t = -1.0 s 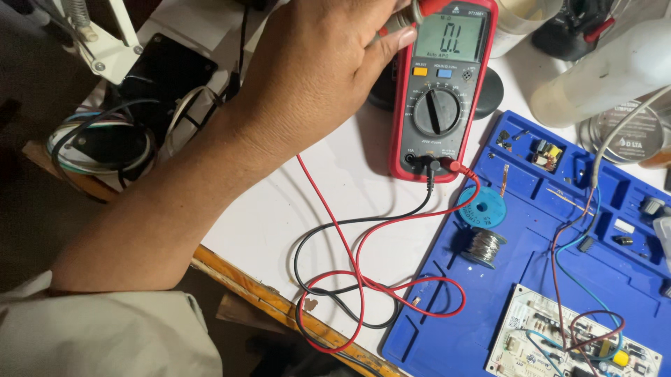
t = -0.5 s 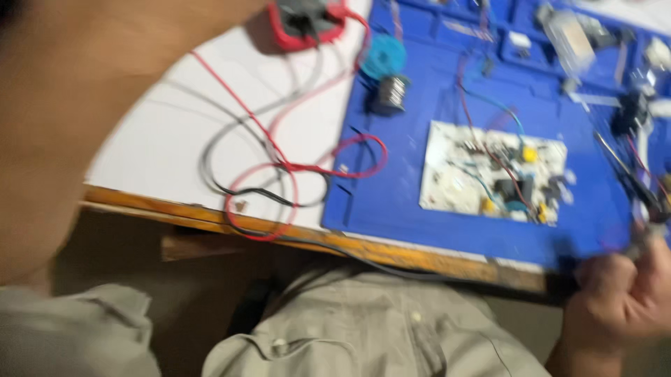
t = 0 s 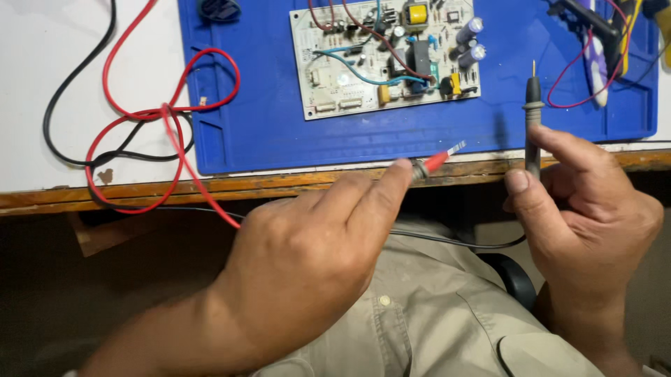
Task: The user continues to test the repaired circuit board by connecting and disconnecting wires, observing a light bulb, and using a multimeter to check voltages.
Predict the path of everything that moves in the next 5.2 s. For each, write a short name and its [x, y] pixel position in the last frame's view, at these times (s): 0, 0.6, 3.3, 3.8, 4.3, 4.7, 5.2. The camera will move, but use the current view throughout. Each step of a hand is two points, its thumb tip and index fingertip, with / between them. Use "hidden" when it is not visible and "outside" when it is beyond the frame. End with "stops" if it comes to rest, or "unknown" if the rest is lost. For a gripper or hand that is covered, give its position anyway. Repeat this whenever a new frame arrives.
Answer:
red multimeter probe: [421, 170] [438, 120] [454, 121] [458, 121] [443, 118] [452, 116] [460, 108]
black multimeter probe: [533, 120] [482, 139] hidden hidden [493, 134] [482, 134] [481, 135]
left hand: [368, 203]/[402, 162] [408, 172]/[426, 117] [456, 126]/[431, 149] [458, 132]/[435, 148] [427, 157]/[428, 171] [439, 155]/[439, 133] [465, 146]/[469, 135]
right hand: [511, 167]/[543, 123] [482, 187]/[495, 130] unknown

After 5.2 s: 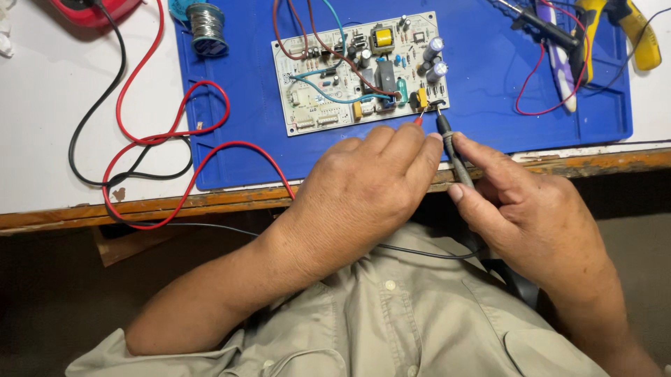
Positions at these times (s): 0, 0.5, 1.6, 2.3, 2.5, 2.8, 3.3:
red multimeter probe: [417, 123] [414, 125] [251, 199] [159, 137] [163, 135] [165, 135] [169, 135]
black multimeter probe: [451, 145] [456, 148] [253, 234] [167, 162] [170, 160] stops
left hand: [425, 157]/[428, 146] [424, 171]/[438, 148] [297, 224]/[299, 230] [196, 151]/[210, 161] [201, 146]/[215, 161] stops
right hand: [460, 195]/[457, 139] [463, 198]/[465, 143] [422, 151]/[428, 139] [430, 108]/[436, 105] stops

